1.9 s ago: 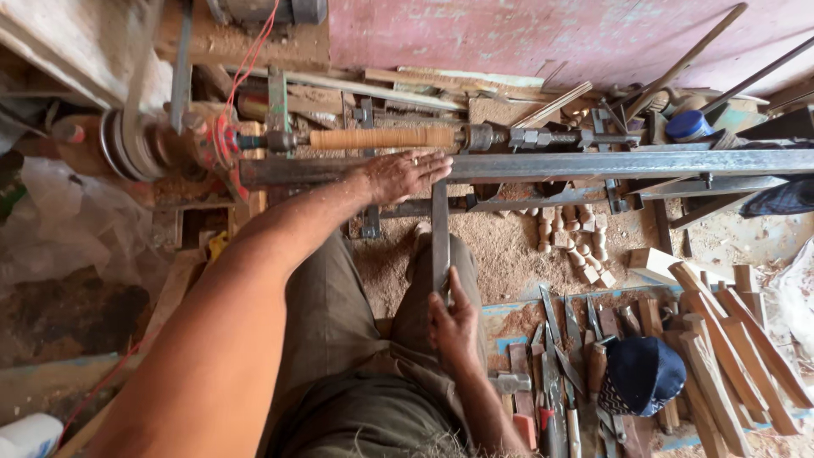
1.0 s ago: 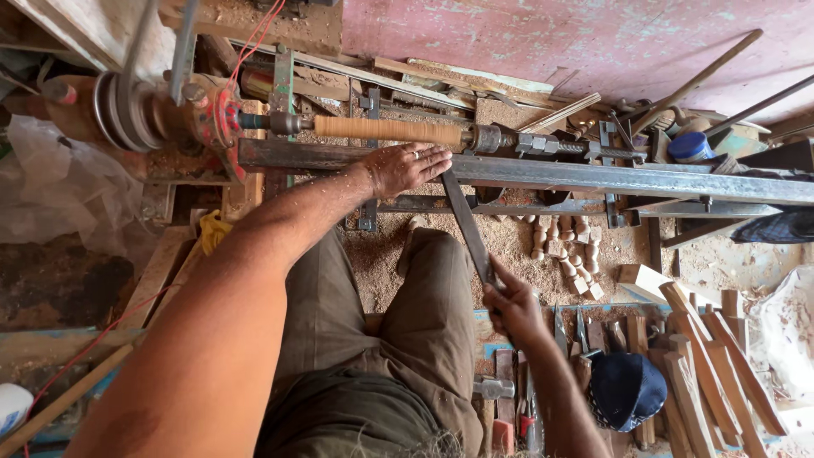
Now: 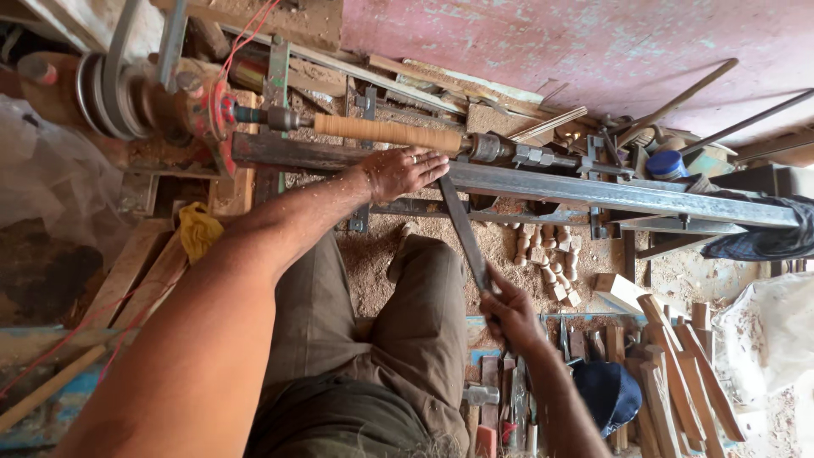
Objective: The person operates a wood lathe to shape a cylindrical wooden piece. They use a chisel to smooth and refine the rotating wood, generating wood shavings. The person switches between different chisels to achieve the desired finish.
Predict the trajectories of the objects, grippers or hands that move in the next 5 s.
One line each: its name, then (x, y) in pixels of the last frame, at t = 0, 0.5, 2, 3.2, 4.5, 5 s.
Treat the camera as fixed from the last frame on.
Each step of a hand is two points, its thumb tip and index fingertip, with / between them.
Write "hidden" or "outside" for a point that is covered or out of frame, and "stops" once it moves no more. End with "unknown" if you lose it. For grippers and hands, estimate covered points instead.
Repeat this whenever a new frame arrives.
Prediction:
long flat steel chisel: (467, 238) (458, 243) (439, 251) (464, 240) (444, 240) (446, 238)
left hand: (419, 168)/(446, 165) (412, 175)/(453, 177) (416, 177)/(433, 178) (422, 167)/(452, 165) (411, 169)/(437, 166) (413, 169)/(433, 163)
right hand: (484, 296)/(488, 264) (467, 306)/(476, 272) (434, 301)/(451, 272) (475, 295)/(482, 261) (447, 299)/(458, 268) (453, 298)/(462, 264)

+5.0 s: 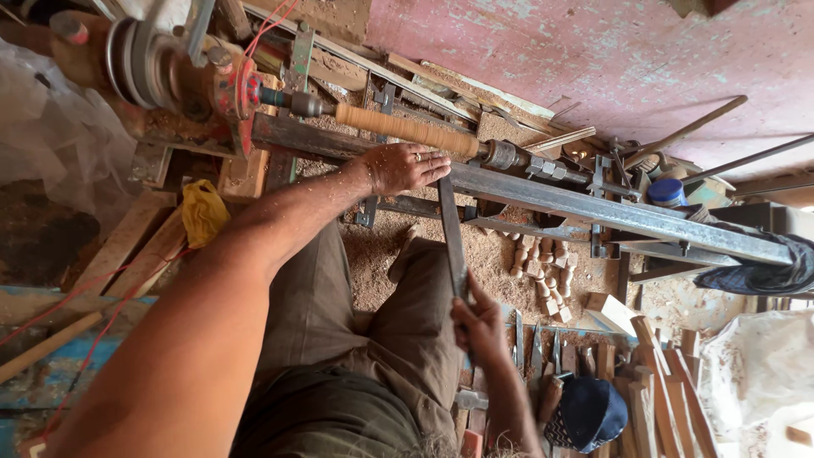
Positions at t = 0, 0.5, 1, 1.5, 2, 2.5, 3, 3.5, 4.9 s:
long flat steel chisel: (454, 242) (461, 248) (454, 251) (466, 252) (471, 252) (449, 249) (479, 249) stops
left hand: (426, 170)/(447, 165) (431, 181)/(462, 176) (446, 176)/(478, 182) (450, 178)/(477, 179) (447, 174)/(478, 177) (448, 177)/(479, 178) (450, 175)/(478, 176) (452, 178)/(477, 174) (453, 181)/(478, 180)
right hand: (456, 303)/(468, 270) (460, 308)/(475, 279) (437, 303)/(460, 278) (459, 307)/(474, 280) (471, 308)/(483, 279) (428, 300)/(451, 276) (484, 306)/(493, 277) stops

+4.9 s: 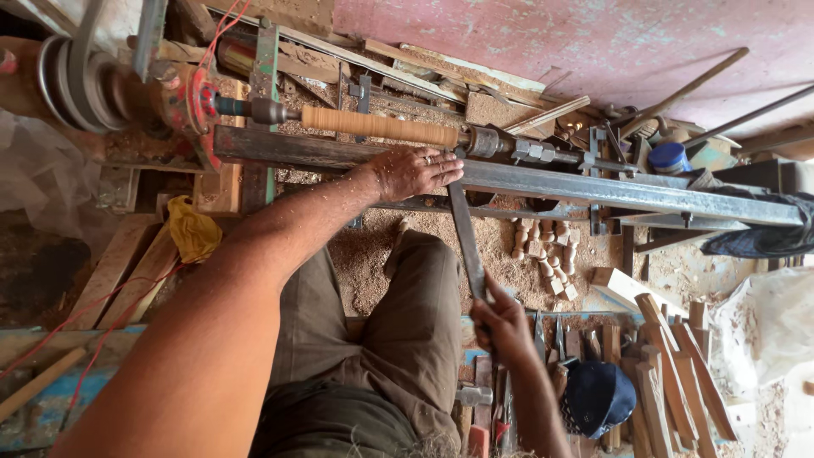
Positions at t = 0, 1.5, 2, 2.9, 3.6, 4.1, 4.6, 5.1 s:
long flat steel chisel: (466, 242) (469, 234) (431, 243) (328, 246) (314, 238) (315, 238) (315, 239) (336, 232)
left hand: (434, 173)/(460, 170) (413, 164)/(442, 162) (414, 165)/(440, 163) (286, 184)/(320, 159) (288, 166)/(314, 149) (289, 157)/(319, 148) stops
right hand: (479, 303)/(485, 271) (490, 288)/(492, 253) (424, 303)/(443, 271) (320, 312)/(346, 271) (304, 307)/(333, 267) (301, 307)/(332, 267) (297, 305)/(331, 266) (341, 304)/(361, 264)

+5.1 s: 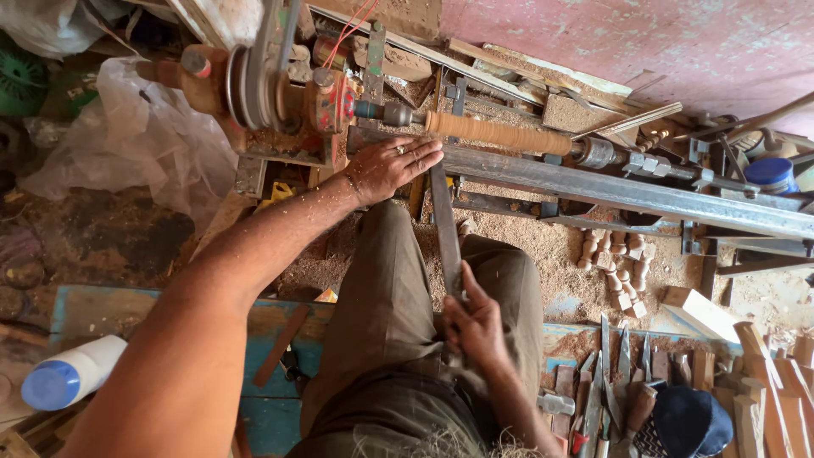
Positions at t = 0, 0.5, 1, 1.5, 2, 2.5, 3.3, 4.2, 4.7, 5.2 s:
long flat steel chisel: (446, 232) (461, 228) (431, 231) (418, 231) (450, 228) (443, 229) (419, 230) (443, 228) (414, 227) (452, 249)
left hand: (410, 159)/(443, 151) (411, 162)/(441, 149) (411, 158)/(441, 148) (412, 158)/(441, 146) (413, 161)/(440, 147) (413, 161)/(440, 146) (409, 158)/(438, 143) (409, 162)/(437, 144) (401, 159)/(434, 142) (426, 175)/(460, 168)
right hand: (448, 301)/(465, 264) (472, 295)/(484, 255) (420, 300)/(443, 264) (396, 295)/(427, 262) (454, 297)/(467, 258) (440, 299)/(457, 261) (399, 295)/(428, 261) (447, 297)/(462, 258) (393, 291)/(421, 257) (438, 315)/(464, 279)

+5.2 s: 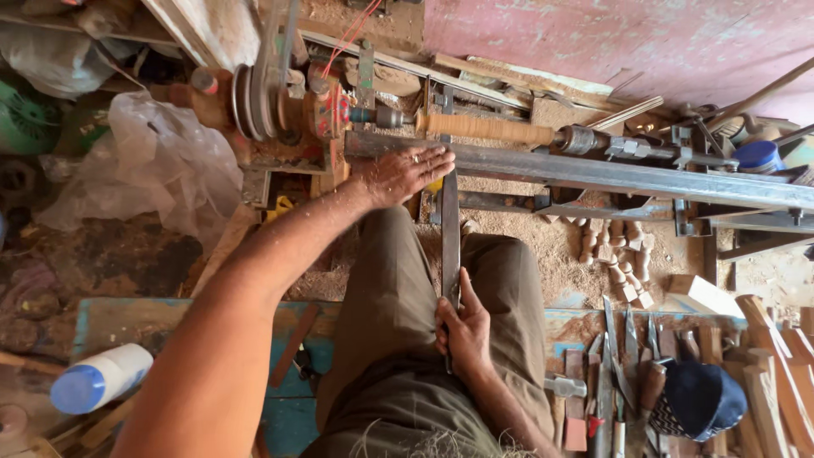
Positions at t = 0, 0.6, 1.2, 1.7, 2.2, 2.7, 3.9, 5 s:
long flat steel chisel: (450, 242) (551, 380) (551, 385) (553, 364) stops
wide chisel with wooden handle: (651, 389) (651, 389) (651, 389) (651, 389) (640, 406) (632, 356) (552, 310) (437, 212)
left hand: (420, 174)/(450, 163) (411, 235)/(409, 228) (459, 295)/(461, 287) (455, 283)/(456, 275) (475, 287)/(475, 280) (593, 380)/(602, 327) (547, 280)/(550, 282) (421, 180)/(438, 164)
right hand: (441, 300)/(463, 266) (518, 445)/(528, 440) (515, 451)/(537, 440) outside (615, 440)/(618, 445) (591, 356)/(585, 344) (526, 329)/(528, 318) (426, 233)/(444, 202)

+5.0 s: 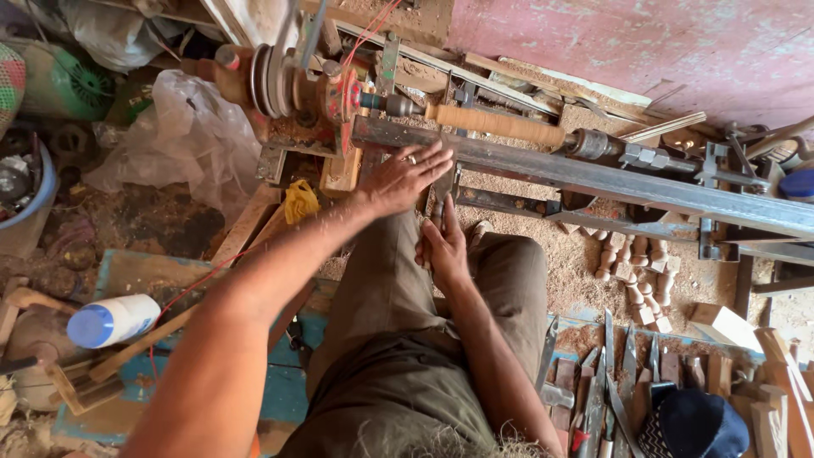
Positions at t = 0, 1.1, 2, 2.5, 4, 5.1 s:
wide chisel with wooden handle: (440, 204) (439, 197) (448, 198) (457, 198) (493, 204) (516, 209)
left hand: (428, 170)/(447, 156) (420, 155)/(454, 147) (423, 162)/(467, 148) (434, 166)/(477, 150) (468, 177)/(513, 158) (508, 219)/(535, 169)
right hand: (426, 223)/(449, 195) (426, 213)/(446, 190) (434, 215)/(453, 191) (445, 217)/(465, 194) (485, 223)/(499, 200) (512, 227)/(524, 205)

